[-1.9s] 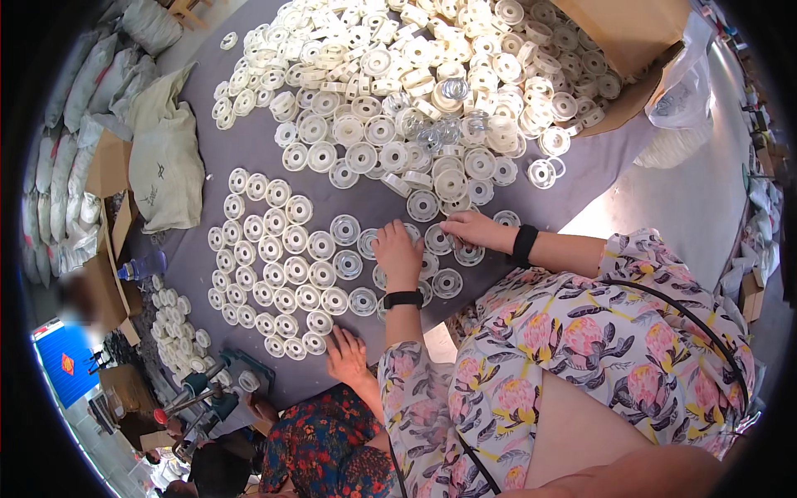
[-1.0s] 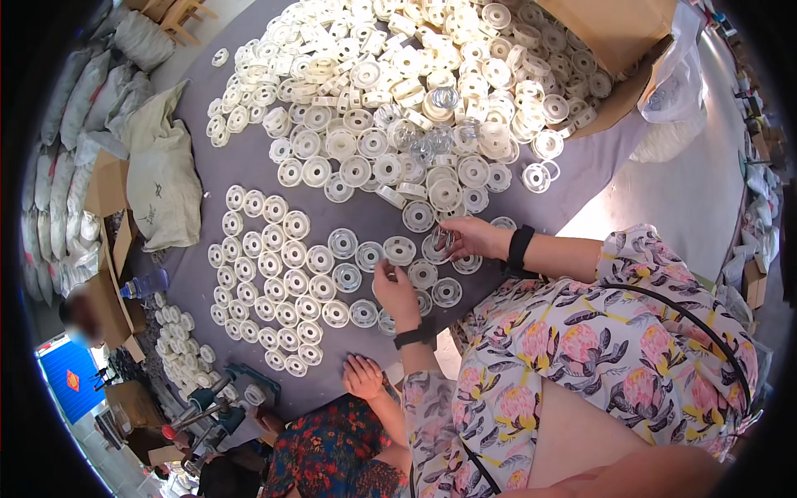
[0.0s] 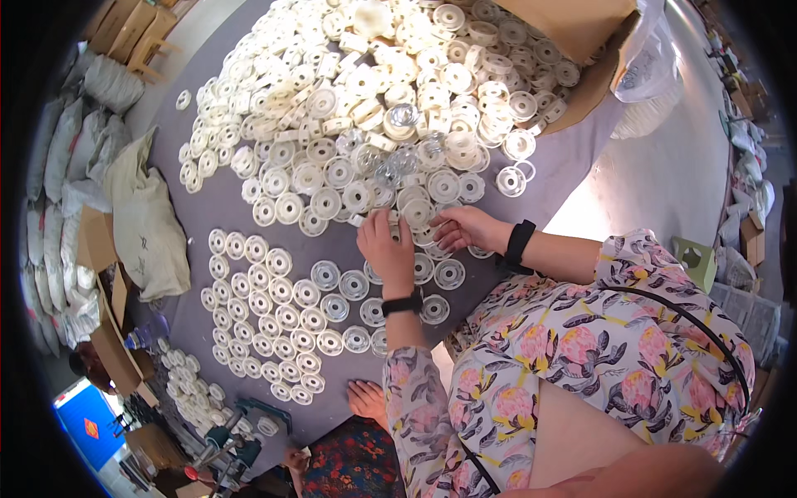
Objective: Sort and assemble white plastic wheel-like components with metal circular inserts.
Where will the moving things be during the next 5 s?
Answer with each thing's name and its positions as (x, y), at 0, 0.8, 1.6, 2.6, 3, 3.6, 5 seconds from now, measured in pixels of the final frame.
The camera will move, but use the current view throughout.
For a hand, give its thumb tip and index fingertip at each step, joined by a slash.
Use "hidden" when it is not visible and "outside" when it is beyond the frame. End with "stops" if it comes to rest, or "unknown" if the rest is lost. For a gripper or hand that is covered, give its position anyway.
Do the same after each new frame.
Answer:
metal coil spring: (424, 269) (445, 253) (455, 263) (394, 313) (308, 330) (303, 299) (303, 299)
small clump of metal springs: hidden (434, 208) (422, 225) (367, 231) (383, 254) (370, 283) (404, 273)
left hand: (398, 218)/(387, 210) (450, 250)/(445, 249) (466, 265)/(438, 259) (376, 317)/(390, 309) (318, 325)/(309, 335) (373, 301)/(358, 288) (377, 292)/(353, 277)
right hand: (440, 212)/(432, 227) (431, 215)/(433, 222) (428, 228)/(434, 232) (375, 241)/(384, 241) (387, 255)/(399, 261) (377, 285)/(386, 288) (399, 275)/(400, 265)

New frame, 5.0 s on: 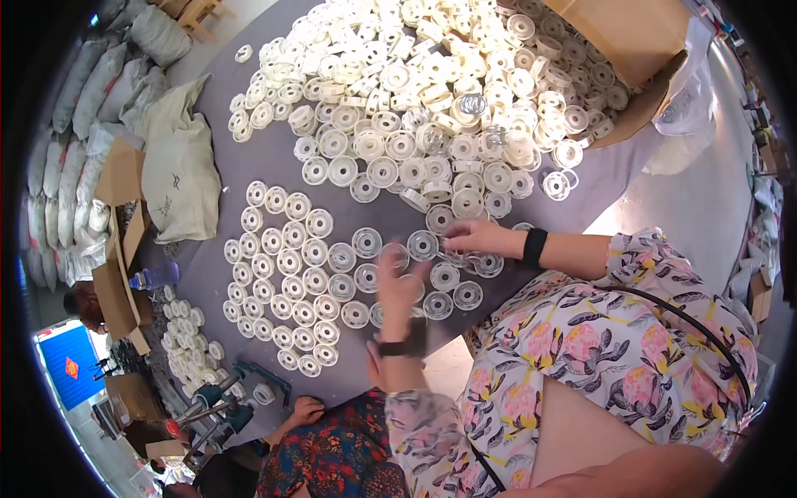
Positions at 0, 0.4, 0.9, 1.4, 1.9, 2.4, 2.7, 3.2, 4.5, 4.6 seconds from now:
large bunch of metal springs: hidden hidden hidden (636, 100) (636, 100) (588, 132) (578, 130) (581, 116) (581, 129) (579, 128)
left hand: (421, 260)/(399, 242) (482, 253)/(473, 244) (438, 188)/(408, 192) (582, 257)/(577, 234) (621, 118)/(606, 89) (603, 92)/(610, 62) (592, 90)/(582, 69) (591, 109)/(579, 74) (603, 132)/(591, 81) (604, 131)/(591, 81)
right hand: (448, 246)/(446, 239) (488, 227)/(490, 235) (555, 198)/(531, 214) (643, 192)/(628, 201) (609, 96)/(600, 101) (617, 119)/(610, 115) (606, 132)/(599, 138) (619, 107)/(610, 104) (600, 97)/(582, 101) (603, 97)/(585, 100)

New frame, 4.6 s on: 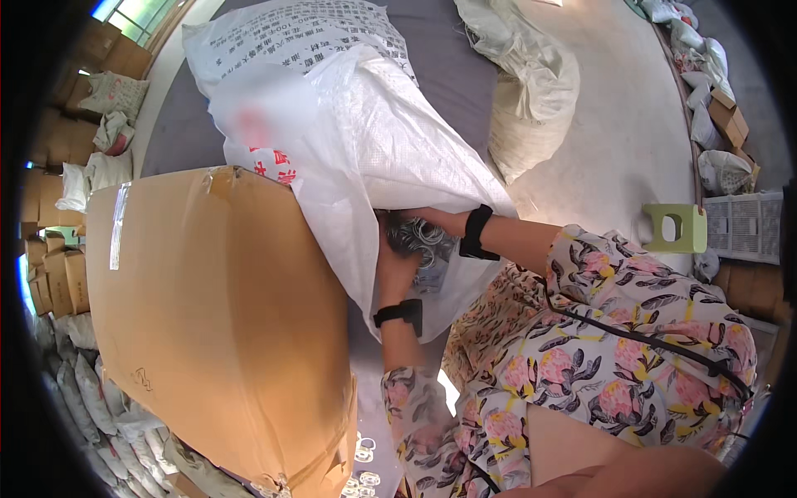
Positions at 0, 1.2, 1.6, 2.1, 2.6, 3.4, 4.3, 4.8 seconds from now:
large bunch of metal springs: (413, 234) (417, 237) (413, 247) (442, 255) (420, 289) (248, 356) (269, 291) (269, 291)
small tangle of metal springs: hidden hidden hidden hidden hidden hidden (327, 363) (338, 381)
left hand: (422, 250)/(385, 211) (433, 268)/(397, 243) (413, 269)/(379, 248) (455, 289)/(419, 269) (443, 320)/(396, 320) (228, 422)/(210, 411) (332, 371)/(322, 361) (340, 397)/(335, 381)
right hand: (409, 209)/(401, 210) (422, 237)/(405, 208) (419, 242)/(402, 223) (465, 258)/(430, 224) (431, 296)/(397, 276) (187, 392)/(188, 369) (333, 366)/(307, 357) (342, 389)/(318, 373)

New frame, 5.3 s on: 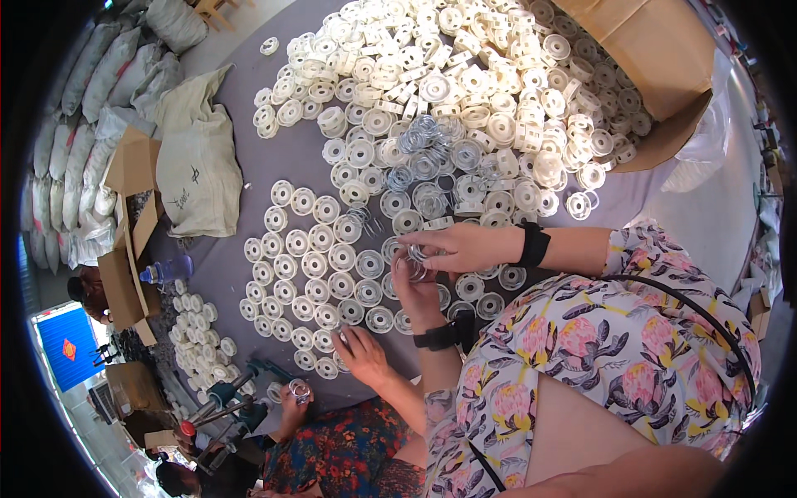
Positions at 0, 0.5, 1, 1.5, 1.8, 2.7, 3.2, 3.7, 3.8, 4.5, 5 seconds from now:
small tangle of metal springs: (416, 258) (430, 248) (427, 244) (413, 261) (403, 263) (366, 289) (435, 257) (454, 257) (457, 252) (390, 232) (405, 224)
left hand: (396, 267)/(396, 254) (385, 284)/(399, 273) (364, 282)/(339, 279) (415, 273)/(402, 259) (400, 277)/(391, 264) (305, 351)/(293, 341) (412, 176)/(418, 168) (401, 178)/(407, 169) (409, 227)/(425, 219) (395, 239)/(373, 220) (352, 235)/(331, 223)
right hand: (426, 267)/(403, 241) (420, 236)/(420, 234) (420, 230)/(424, 230) (407, 254)/(423, 249) (405, 260)/(406, 248) (352, 261)/(340, 246) (426, 249)/(427, 250) (480, 250)/(458, 236) (485, 240)/(465, 228) (404, 232)/(396, 215) (394, 219)/(393, 218)

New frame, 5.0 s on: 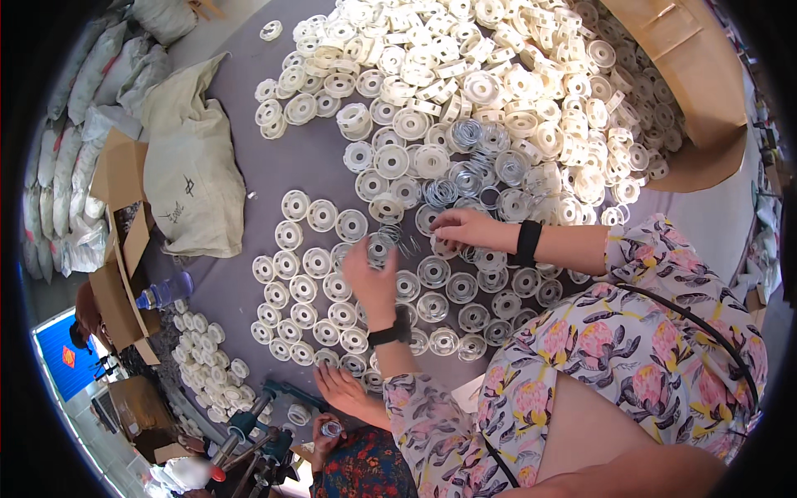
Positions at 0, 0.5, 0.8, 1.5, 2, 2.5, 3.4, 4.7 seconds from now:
metal coil spring: (394, 237) (411, 239) (343, 237) (344, 223) stops
metal coil spring: hidden hidden (409, 254) (409, 254) (409, 247) (300, 226) (295, 242) (295, 242)
tangled cluster of metal springs: hidden hidden hidden hidden hidden (437, 195) (471, 235) (481, 265)
left hand: (385, 251)/(360, 238) (411, 249)/(391, 229) (356, 237)/(339, 228) (315, 268)/(310, 270) (403, 260)/(392, 245) (315, 226)/(302, 223) (476, 259)/(450, 236) (458, 281)/(498, 289)
right hand: (436, 235)/(430, 231) (425, 228)/(416, 218) (434, 230)/(426, 225) (441, 229)/(434, 230) (440, 229)/(432, 233) (452, 221)/(443, 223) (481, 227)/(459, 214) (465, 261)/(452, 232)

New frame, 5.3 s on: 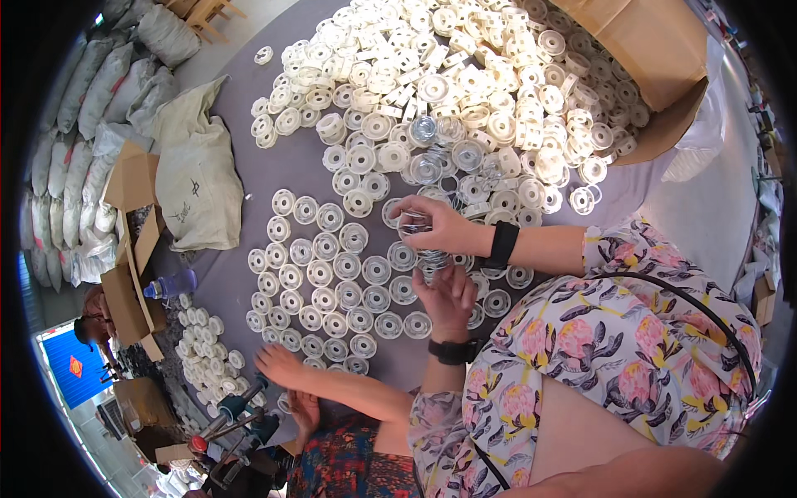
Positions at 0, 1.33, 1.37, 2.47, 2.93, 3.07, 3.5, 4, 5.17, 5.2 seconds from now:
tangled cluster of metal springs: (426, 244) (429, 237) (428, 238) (456, 163) (442, 226) (440, 220) (423, 234) (451, 176) (430, 246) (432, 239)
left hand: (419, 261)/(448, 259) (420, 261)/(440, 260) (426, 260)/(444, 254) (403, 258)/(415, 255) (326, 278)/(306, 282) (391, 261)/(371, 251) (428, 256)/(416, 245) (344, 298)/(348, 309) (424, 266)/(414, 255) (418, 268)/(416, 258)
right hand: (407, 239)/(394, 217) (406, 226)/(393, 213) (406, 224)/(393, 211) (436, 152)/(429, 128) (426, 216)/(420, 199) (420, 208)/(421, 195) (414, 236)/(417, 202) (431, 199)/(433, 177) (424, 247)/(425, 239) (424, 248)/(424, 238)

